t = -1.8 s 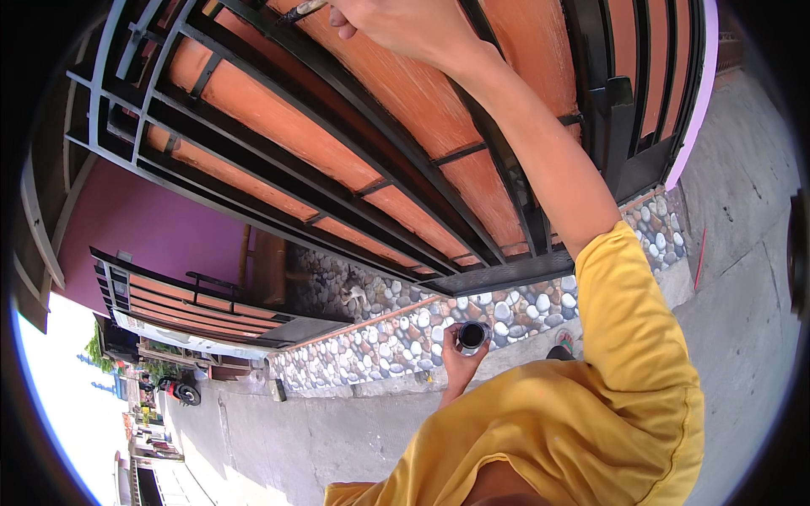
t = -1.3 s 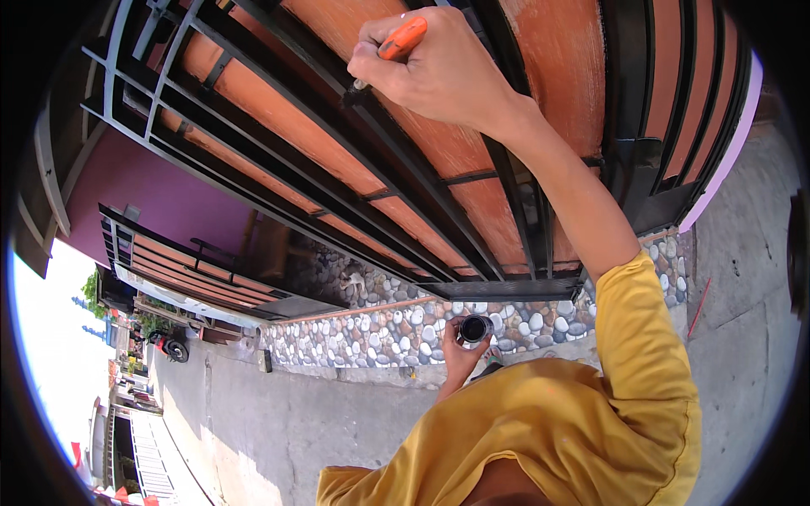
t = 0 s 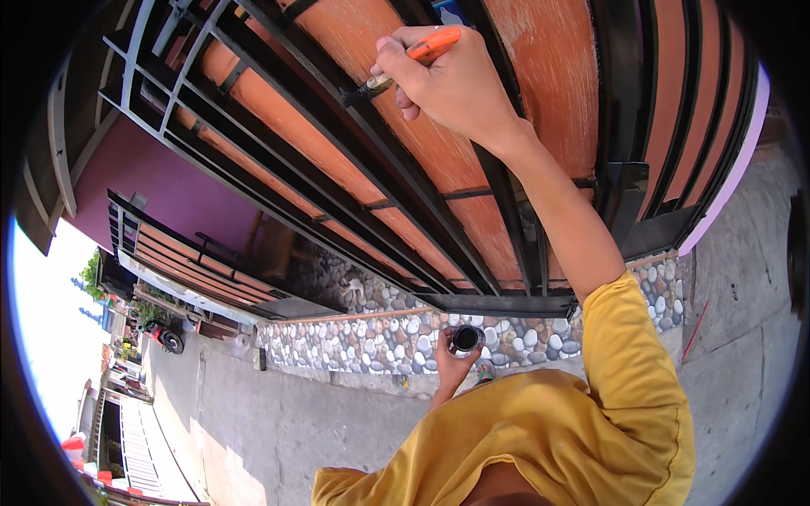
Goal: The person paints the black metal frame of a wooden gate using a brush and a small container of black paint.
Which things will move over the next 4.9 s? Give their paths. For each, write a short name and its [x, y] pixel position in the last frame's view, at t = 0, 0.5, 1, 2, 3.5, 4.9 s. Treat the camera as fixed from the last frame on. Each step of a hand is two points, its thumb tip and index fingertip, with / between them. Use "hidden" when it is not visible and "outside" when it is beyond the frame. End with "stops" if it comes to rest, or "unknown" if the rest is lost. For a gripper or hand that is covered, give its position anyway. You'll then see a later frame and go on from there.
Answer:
paintbrush with orange handle: [397, 70] [383, 68] [498, 287] [542, 314] [460, 176] [452, 185]
small container of black paint: [464, 340] [470, 337] [476, 329] [509, 318] [479, 323] [475, 324]
left hand: [482, 345]/[459, 330] [486, 342]/[465, 326] [492, 336]/[468, 316] [524, 327]/[503, 303] [496, 330]/[473, 310] [491, 332]/[469, 312]
right hand: [370, 49]/[379, 71] [361, 43]/[372, 73] [483, 293]/[496, 291] [546, 323]/[535, 313] [461, 188]/[458, 178] [452, 199]/[450, 188]

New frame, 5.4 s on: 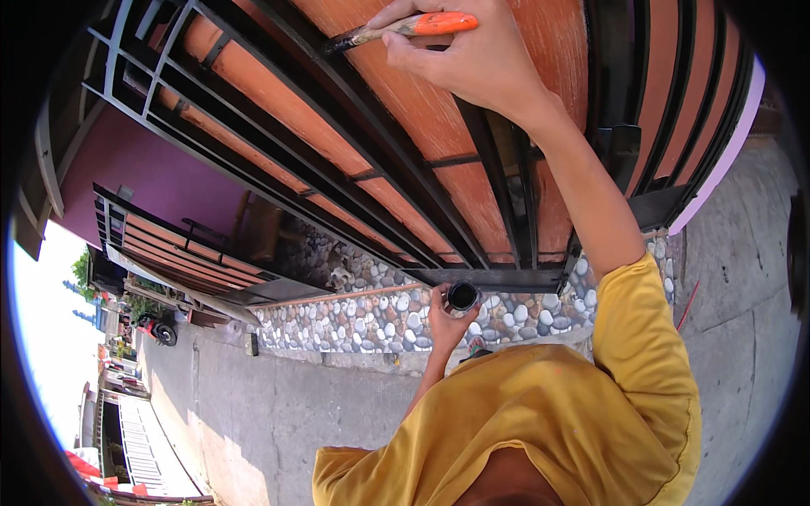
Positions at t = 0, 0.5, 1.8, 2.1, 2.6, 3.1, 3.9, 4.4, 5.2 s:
paintbrush with orange handle: [399, 28] [382, 64] outside outside outside outside outside outside outside
left hand: [479, 304]/[453, 286] [481, 303]/[456, 284] [480, 305]/[457, 287] [481, 304]/[458, 288] [484, 303]/[461, 285] [485, 304]/[460, 288] [486, 303]/[462, 287] [486, 304]/[461, 288] [491, 297]/[470, 278]
right hand: [386, 48]/[379, 33] [382, 78]/[379, 69] outside outside outside outside outside outside outside

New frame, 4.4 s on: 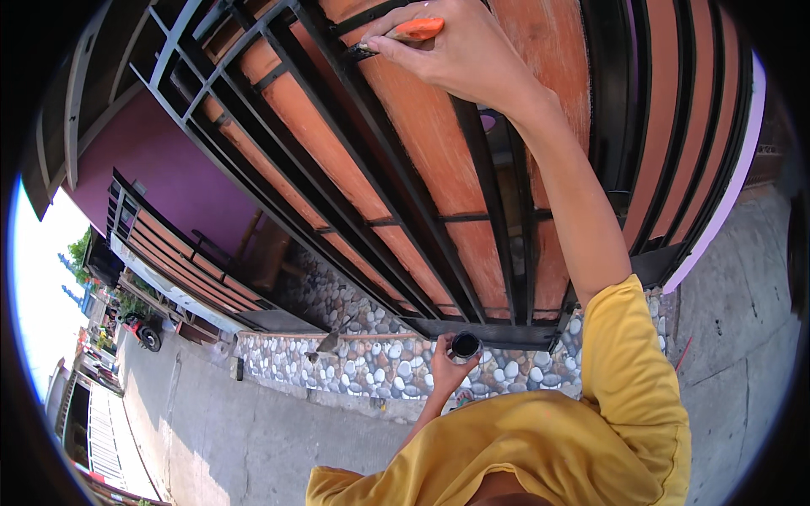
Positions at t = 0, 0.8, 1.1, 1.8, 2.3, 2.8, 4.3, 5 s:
paintbrush with orange handle: [392, 38] [413, 20] [368, 29] [348, 39] [337, 40] [366, 25] [563, 322] [532, 193]
small container of black paint: [463, 348] [469, 341] [464, 340] [437, 333] stops
left hand: [480, 354]/[458, 338] [486, 348]/[466, 330] [477, 350]/[463, 327] [446, 346]/[440, 322] stops
right hand: [373, 41]/[371, 33] [409, 25]/[397, 8] [368, 33]/[352, 17] [347, 40]/[328, 28] [334, 41]/[317, 30] [361, 18]/[342, 6] [567, 321]/[572, 318] [521, 179]/[542, 173]

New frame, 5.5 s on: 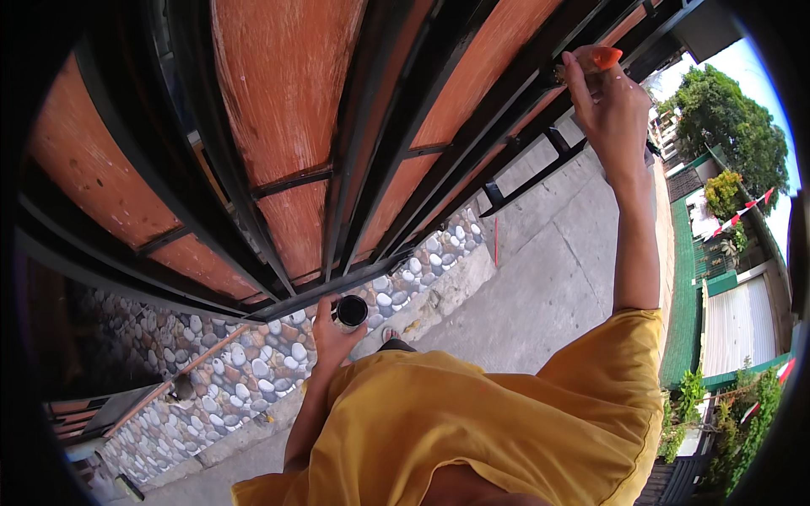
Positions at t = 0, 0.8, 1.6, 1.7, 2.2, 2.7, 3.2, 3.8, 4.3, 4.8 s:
paintbrush with orange handle: [580, 67] [607, 57] hidden [656, 24] [701, 12] [495, 195] [544, 172] [544, 174] [595, 197] [440, 317]
small container of black paint: [349, 314] [345, 312] [350, 307] [352, 308] [352, 306] [347, 314] [345, 318] [343, 319] [341, 321] [361, 331]
left hand: [364, 321]/[341, 299] [360, 320]/[337, 298] [365, 315]/[342, 294] [367, 316]/[344, 295] [368, 315]/[345, 294] [364, 322]/[341, 299] [360, 326]/[339, 302] [357, 328]/[336, 303] [359, 330]/[337, 305] [376, 338]/[354, 312]
right hand: [562, 59]/[577, 56] [591, 52]/[597, 47] unknown

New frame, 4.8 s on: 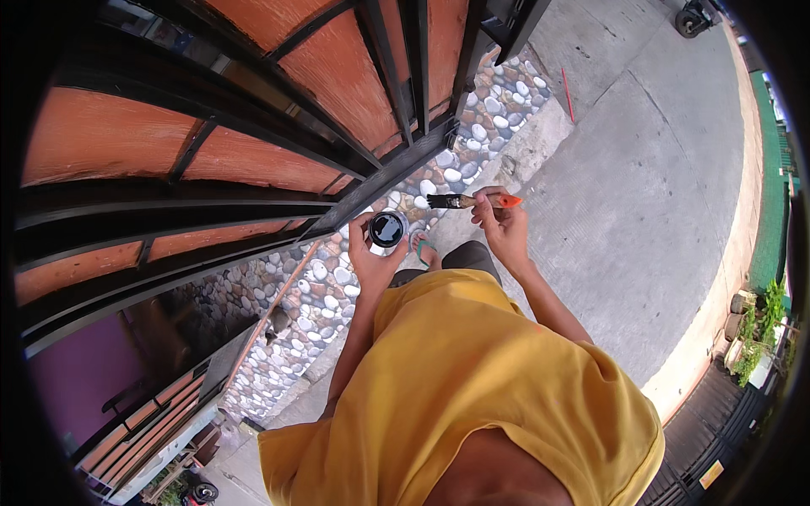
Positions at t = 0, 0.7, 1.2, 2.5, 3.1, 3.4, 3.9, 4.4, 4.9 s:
paintbrush with orange handle: [473, 201] [551, 225] [509, 162] [435, 156] [433, 137] [445, 115] [447, 115] [437, 119] [463, 100]
small container of black paint: [386, 233] [462, 236] [441, 197] [426, 175] stops
left hand: [405, 237]/[374, 214] [474, 244]/[453, 216] [453, 203]/[435, 186] [435, 178]/[419, 168] stops
right hand: [479, 196]/[475, 198] [554, 227]/[551, 224] [511, 169]/[509, 161] [437, 155]/[434, 155] [433, 138]/[431, 136] [444, 118]/[442, 107] [451, 118]/[451, 110] [439, 119]/[439, 112] [460, 103]/[453, 89]

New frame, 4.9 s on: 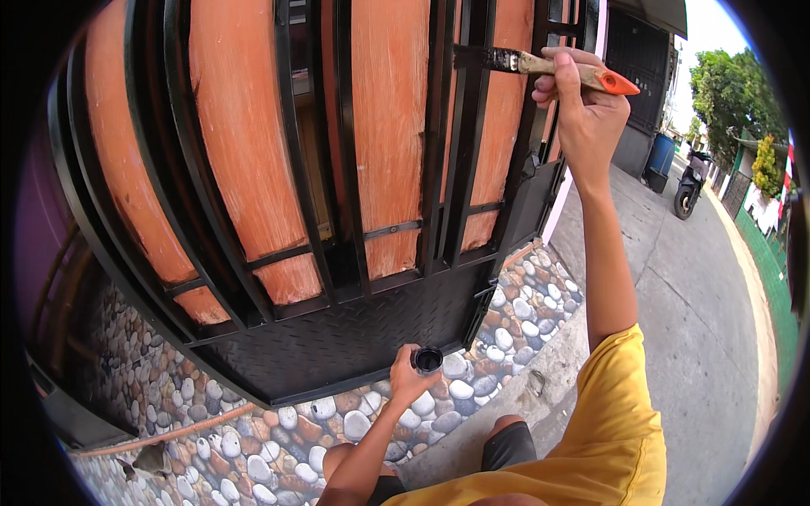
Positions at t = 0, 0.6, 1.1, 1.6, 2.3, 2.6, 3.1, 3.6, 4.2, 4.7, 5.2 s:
paintbrush with orange handle: [545, 68] [532, 53] [528, 4] outside [506, 131] [488, 214] [481, 307] [462, 352] [493, 344] [473, 357] [485, 370]
small container of black paint: [427, 362] [429, 362] [427, 361] [427, 360] [438, 356] [435, 359] [429, 360] [445, 368] [443, 367] [447, 370] [438, 368]
left hand: [440, 369]/[419, 351] [442, 370]/[423, 351] [440, 370]/[419, 350] [441, 370]/[420, 350] [450, 367]/[430, 345] [448, 368]/[428, 348] [442, 369]/[422, 349] [456, 380]/[440, 357] [454, 379]/[438, 355] [456, 382]/[442, 356] [450, 377]/[435, 355]
right hand: [544, 57]/[530, 57] [538, 37]/[524, 38] outside/[519, 0] outside [493, 139]/[497, 127] [485, 223]/[483, 209] [470, 315]/[474, 305] [455, 350]/[462, 349] [506, 327]/[496, 338] [470, 361]/[469, 357] [493, 379]/[484, 370]

